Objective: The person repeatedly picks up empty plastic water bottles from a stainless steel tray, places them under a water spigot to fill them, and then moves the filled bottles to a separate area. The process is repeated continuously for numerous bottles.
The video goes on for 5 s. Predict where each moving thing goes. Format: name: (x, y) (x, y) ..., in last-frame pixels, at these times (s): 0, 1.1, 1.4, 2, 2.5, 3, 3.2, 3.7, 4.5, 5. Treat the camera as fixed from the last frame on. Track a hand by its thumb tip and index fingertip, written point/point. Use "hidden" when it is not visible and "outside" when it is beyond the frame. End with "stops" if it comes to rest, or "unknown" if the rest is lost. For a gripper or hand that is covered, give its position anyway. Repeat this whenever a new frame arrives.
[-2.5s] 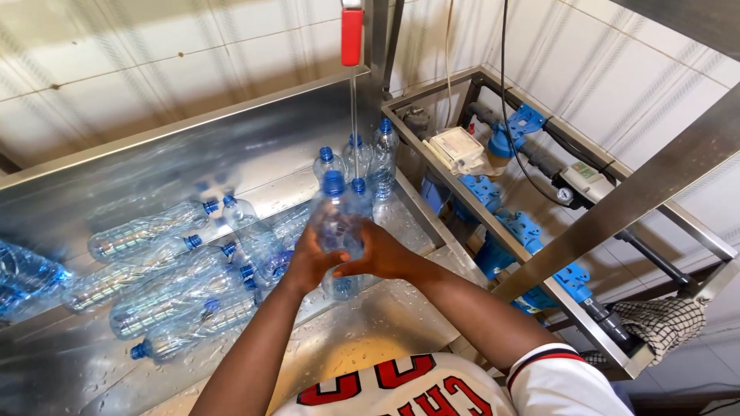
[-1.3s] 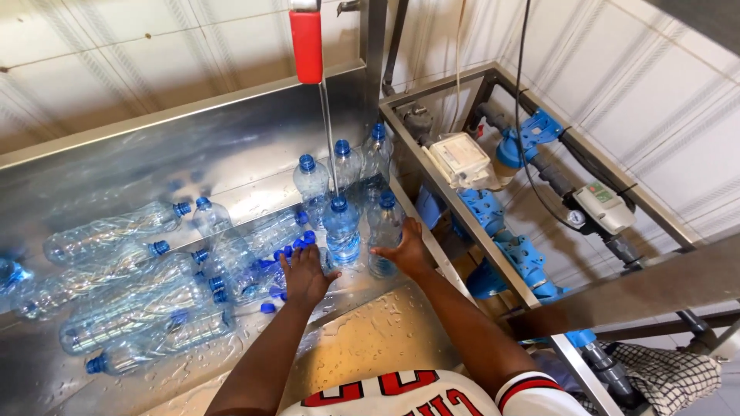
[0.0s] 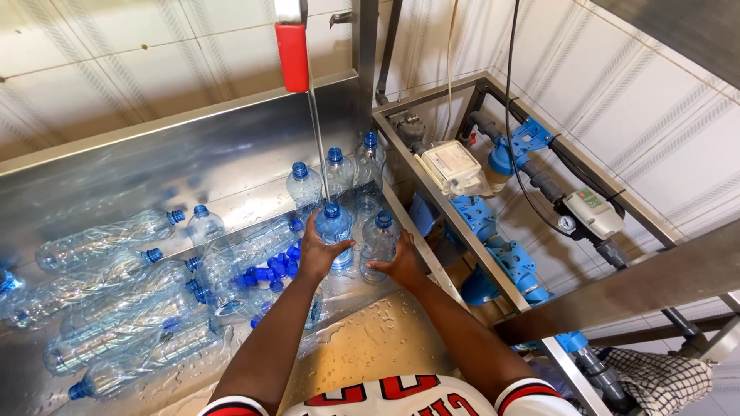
clear blue plastic bottle: (335, 235) (306, 234) (276, 271) (256, 343) (262, 352) (269, 327) (269, 316) (219, 351) (40, 403) outside
clear blue plastic bottle: (379, 244) (353, 238) (336, 236) stops
blue bottle cap: hidden hidden hidden (347, 265) (334, 281) (319, 299) (312, 306) (213, 334) outside outside
left hand: (355, 245)/(318, 211) (329, 234)/(292, 213) (304, 274)/(256, 249) (279, 342)/(229, 313) (294, 346)/(257, 308) (204, 344)/(238, 340) (222, 357)/(190, 342) (134, 396)/(149, 383) outside (40, 359)/outside
right hand: (366, 269)/(391, 235) (343, 263)/(363, 227) (330, 265)/(346, 227) (346, 257)/(346, 245) (240, 329)/(237, 320) (308, 292)/(293, 285) (325, 243)/(316, 254) (283, 274)/(279, 277) outside/(25, 359) (66, 413)/(70, 378)

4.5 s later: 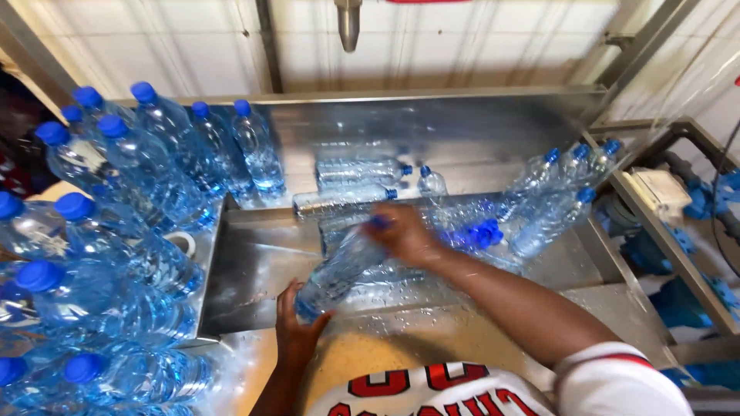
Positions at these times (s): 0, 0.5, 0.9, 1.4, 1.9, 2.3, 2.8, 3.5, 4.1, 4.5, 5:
clear blue plastic bottle: (340, 268) (252, 236) (242, 218) (238, 213) (241, 223) stops
clear blue plastic bottle: (382, 275) (382, 275) (382, 275) (382, 275) (382, 275) (382, 285) (387, 274) (620, 244) (585, 208) (588, 204) (633, 195)
clear blue plastic bottle: (436, 196) (436, 196) (436, 196) (436, 196) (436, 196) (436, 196) (436, 196) (436, 196) (436, 196) (432, 204) (521, 264)
blue bottle cap: (378, 223) (227, 217) (219, 190) (220, 187) (215, 185) (215, 185) (215, 185) hidden hidden hidden hidden
left hand: (333, 311)/(294, 278) (290, 244)/(251, 232) (278, 219)/(238, 212) (273, 218)/(237, 222) (320, 237)/(318, 251) (359, 289)/(329, 284) (375, 273)/(354, 258) (524, 226)/(514, 220) (464, 245)/(459, 241) (451, 236)/(405, 234) (518, 291)/(496, 250)
right hand: (357, 236)/(364, 229) (367, 280)/(362, 258) (440, 298)/(440, 285) (443, 311)/(443, 298) (448, 297)/(445, 286) (418, 290)/(411, 274) (395, 302)/(389, 259) (579, 258)/(606, 241) (562, 217)/(586, 198) (564, 220)/(606, 200) (583, 283)/(574, 234)

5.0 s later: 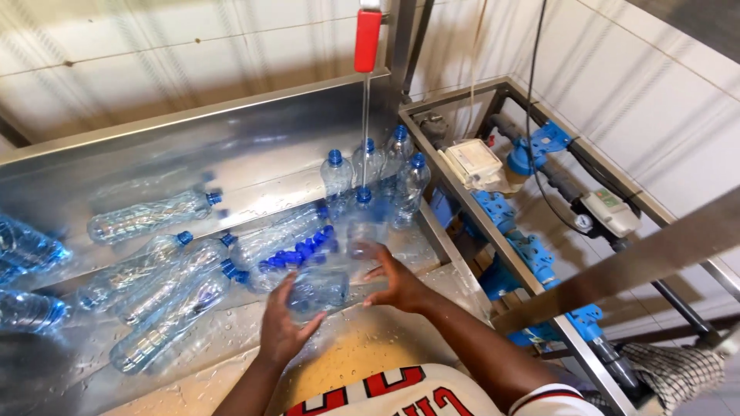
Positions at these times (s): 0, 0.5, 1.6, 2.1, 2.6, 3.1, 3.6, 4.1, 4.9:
clear blue plastic bottle: (318, 287) (429, 219) (421, 214) stops
clear blue plastic bottle: (311, 288) (313, 286) (369, 253) (414, 245) (416, 248) (413, 246) (397, 243) stops
clear blue plastic bottle: (173, 320) (173, 320) (173, 320) (182, 331) (232, 278) (236, 264) stops
left hand: (327, 314)/(298, 274) (292, 304)/(304, 263) (347, 312)/(371, 302) (188, 336)/(181, 299) (253, 296)/(223, 275) (257, 289)/(210, 281) (354, 247)/(328, 219) (363, 236)/(343, 211) (362, 237)/(344, 213)
right hand: (361, 298)/(361, 241) (413, 238)/(437, 219) (371, 284)/(364, 252) (399, 262)/(424, 242) (402, 261)/(427, 238) (400, 259)/(430, 245) (378, 263)/(413, 247) (378, 260)/(410, 240) (378, 260)/(408, 239)

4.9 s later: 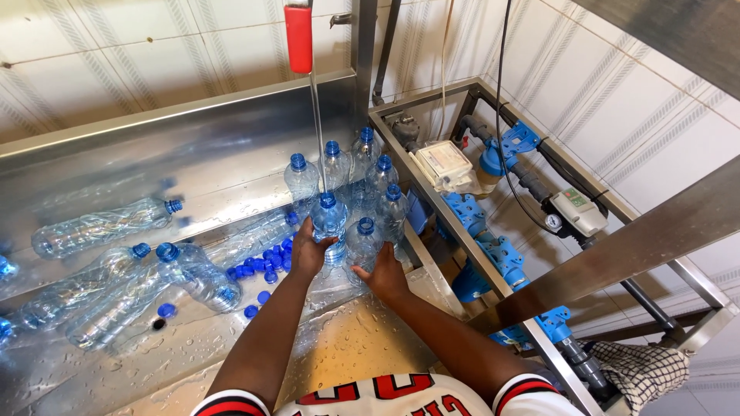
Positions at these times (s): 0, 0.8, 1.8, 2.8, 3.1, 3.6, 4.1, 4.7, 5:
clear blue plastic bottle: (330, 228) (329, 225) (204, 306) (94, 360) (93, 355) (90, 363) (50, 361) (75, 363) (74, 360)
clear blue plastic bottle: (364, 247) (364, 247) (332, 228) stops
blue bottle cap: (166, 311) (166, 311) (166, 311) (162, 313) (96, 284) hidden hidden outside outside
left hand: (335, 241)/(317, 216) (345, 237)/(312, 210) (236, 307)/(190, 294) (135, 351)/(84, 343) (134, 351)/(87, 337) (129, 371)/(89, 338) outside/(55, 374) outside/(24, 396) outside/(53, 393)
right hand: (351, 264)/(381, 242) (350, 265)/(380, 244) (318, 241)/(348, 220) (191, 329)/(177, 320) (112, 290)/(132, 288) (56, 344)/(60, 327) (51, 303)/(45, 296) (102, 287)/(124, 285) (79, 308)/(130, 314)

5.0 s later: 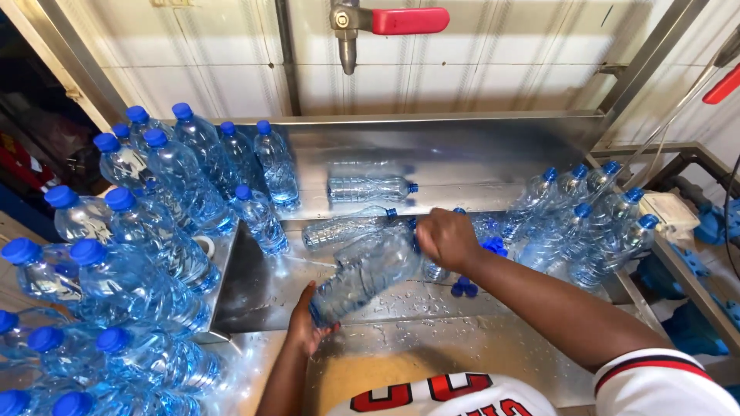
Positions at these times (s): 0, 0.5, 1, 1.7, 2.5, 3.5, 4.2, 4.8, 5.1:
clear blue plastic bottle: (364, 272) (353, 274) (261, 260) (250, 266) stops
clear blue plastic bottle: (450, 240) (450, 240) (450, 240) (450, 240) (450, 240) (624, 271) (673, 256) stops
clear blue plastic bottle: (386, 242) (386, 242) (386, 242) (386, 242) (386, 242) (426, 249) (607, 254) (609, 267) (637, 257)
blue bottle cap: (415, 231) (351, 240) (243, 237) (238, 217) (238, 217) hidden hidden hidden hidden
left hand: (311, 282)/(331, 292) (366, 303)/(333, 275) (304, 267)/(258, 260) (314, 260)/(282, 264) (374, 262)/(360, 239) (409, 280)/(376, 270) (522, 298)/(504, 259) (540, 312)/(527, 277) (493, 296)/(488, 276)
right hand: (419, 231)/(433, 248) (351, 241)/(352, 232) (376, 285)/(377, 267) (416, 316)/(417, 302) (451, 283)/(480, 260) (598, 278)/(630, 271) (585, 287)/(605, 243) (585, 258)/(588, 245) (585, 256)/(587, 243)

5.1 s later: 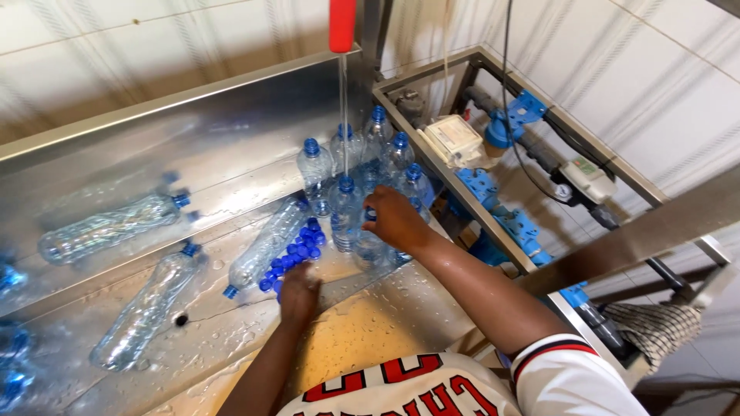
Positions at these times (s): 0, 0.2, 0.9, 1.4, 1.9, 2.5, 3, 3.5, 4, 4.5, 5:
clear blue plastic bottle: (372, 239) (372, 240) (348, 261) (344, 260) (334, 256) (325, 250) (287, 270) (290, 313) (312, 273) (360, 247) (362, 241)
clear blue plastic bottle: (268, 244) (269, 243) (232, 228) (247, 208) stops
left hand: (318, 282)/(308, 263) (270, 284)/(241, 269) (211, 230)/(189, 222) (238, 185)/(222, 171) (252, 203)/(204, 187) (327, 264)/(305, 231) (298, 241)/(309, 214) (313, 261)/(322, 247) (319, 251)/(322, 220) (339, 219)/(315, 203) (362, 212)/(325, 185)
right hand: (364, 227)/(364, 211) (370, 224)/(371, 209) (348, 247)/(347, 225) (337, 264)/(345, 220) (335, 271)/(344, 228) (327, 267)/(341, 232) (324, 235)/(318, 211) (338, 256)/(320, 248) (370, 249)/(382, 208) (350, 264)/(374, 219) (351, 260)/(375, 219)

